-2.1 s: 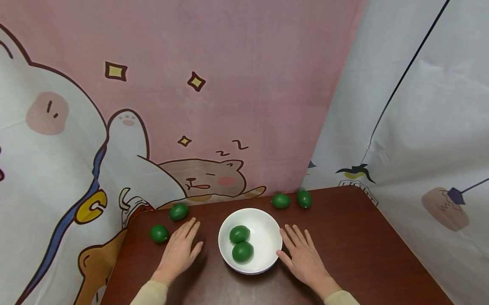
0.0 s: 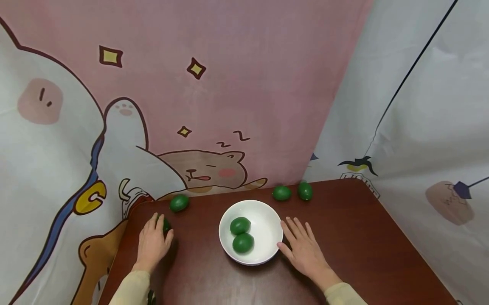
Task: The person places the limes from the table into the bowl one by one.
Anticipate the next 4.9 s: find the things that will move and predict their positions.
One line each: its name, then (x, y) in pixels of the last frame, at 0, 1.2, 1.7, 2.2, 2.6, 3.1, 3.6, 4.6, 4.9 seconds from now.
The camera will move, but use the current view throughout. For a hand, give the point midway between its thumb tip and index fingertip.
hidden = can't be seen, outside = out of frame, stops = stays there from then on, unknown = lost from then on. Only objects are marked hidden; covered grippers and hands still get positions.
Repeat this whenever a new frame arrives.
green lime: (164, 225) (163, 225) (162, 224) (164, 226) (164, 227) (167, 230) (168, 233) (170, 236) (171, 236)
left hand: (171, 223) (167, 223) (167, 222) (169, 224) (170, 227) (173, 230) (174, 232) (176, 236) (176, 236)

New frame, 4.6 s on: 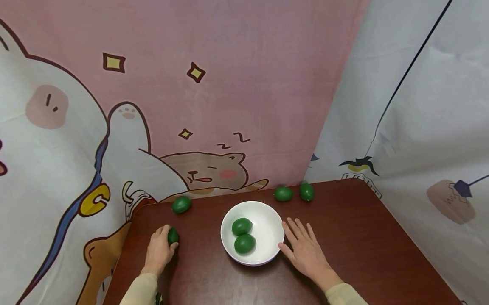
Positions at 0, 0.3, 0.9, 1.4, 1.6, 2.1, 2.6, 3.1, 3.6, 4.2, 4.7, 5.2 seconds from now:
green lime: (173, 236) (173, 237) (177, 238) (182, 235) (184, 233) (189, 230) (195, 225) (200, 224) (207, 224) (215, 223) (220, 224) (228, 226)
left hand: (178, 237) (178, 237) (183, 237) (190, 233) (192, 231) (197, 229) (203, 226) (208, 224) (215, 224) (223, 225) (229, 226) (236, 229)

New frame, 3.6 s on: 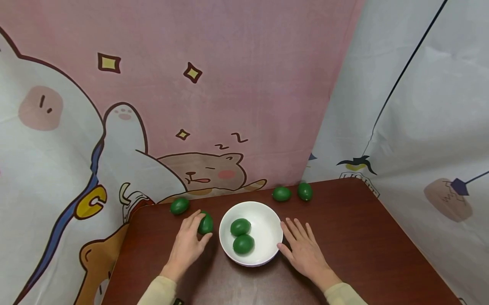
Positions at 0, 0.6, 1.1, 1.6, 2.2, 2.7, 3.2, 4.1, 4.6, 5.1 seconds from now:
green lime: (206, 225) (213, 223) (219, 225) (226, 227) (233, 231) (238, 235) (244, 240) (254, 247) (256, 249) (258, 252)
left hand: (214, 225) (221, 225) (228, 226) (235, 230) (242, 234) (247, 237) (253, 241) (264, 248) stops

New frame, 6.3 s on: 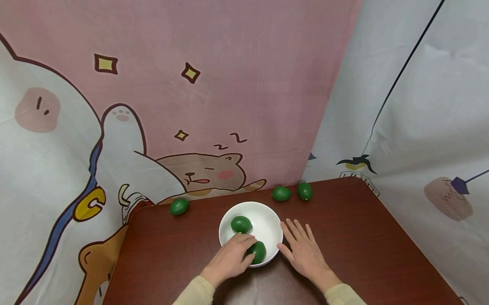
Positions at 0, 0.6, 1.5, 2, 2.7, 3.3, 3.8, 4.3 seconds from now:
left hand: (260, 249) (252, 243) (238, 235) (231, 231) (218, 227) (208, 220) (198, 214) (190, 209)

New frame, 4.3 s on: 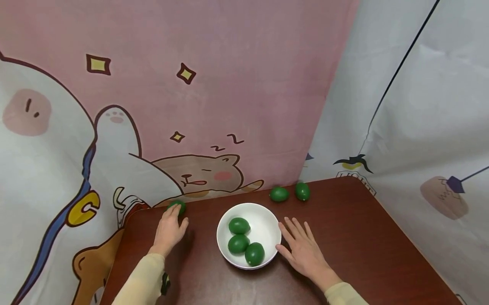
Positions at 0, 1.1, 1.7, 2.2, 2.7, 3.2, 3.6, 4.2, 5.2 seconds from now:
green lime: (177, 208) (178, 207) (178, 207) (181, 210) (183, 214) (184, 216) (186, 218) (189, 223) (192, 226)
left hand: (187, 212) (183, 206) (183, 207) (186, 208) (191, 216) (192, 218) (192, 219) (197, 225) (199, 227)

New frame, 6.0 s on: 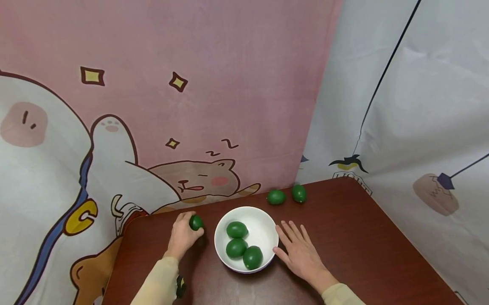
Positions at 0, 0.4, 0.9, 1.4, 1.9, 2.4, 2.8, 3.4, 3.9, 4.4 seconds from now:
green lime: (196, 222) (199, 218) (205, 216) (211, 214) (219, 213) (224, 213) (229, 214) (235, 216) (241, 217) (245, 218)
left hand: (204, 222) (208, 217) (214, 214) (220, 213) (229, 212) (235, 212) (239, 213) (245, 214) (251, 216) (255, 217)

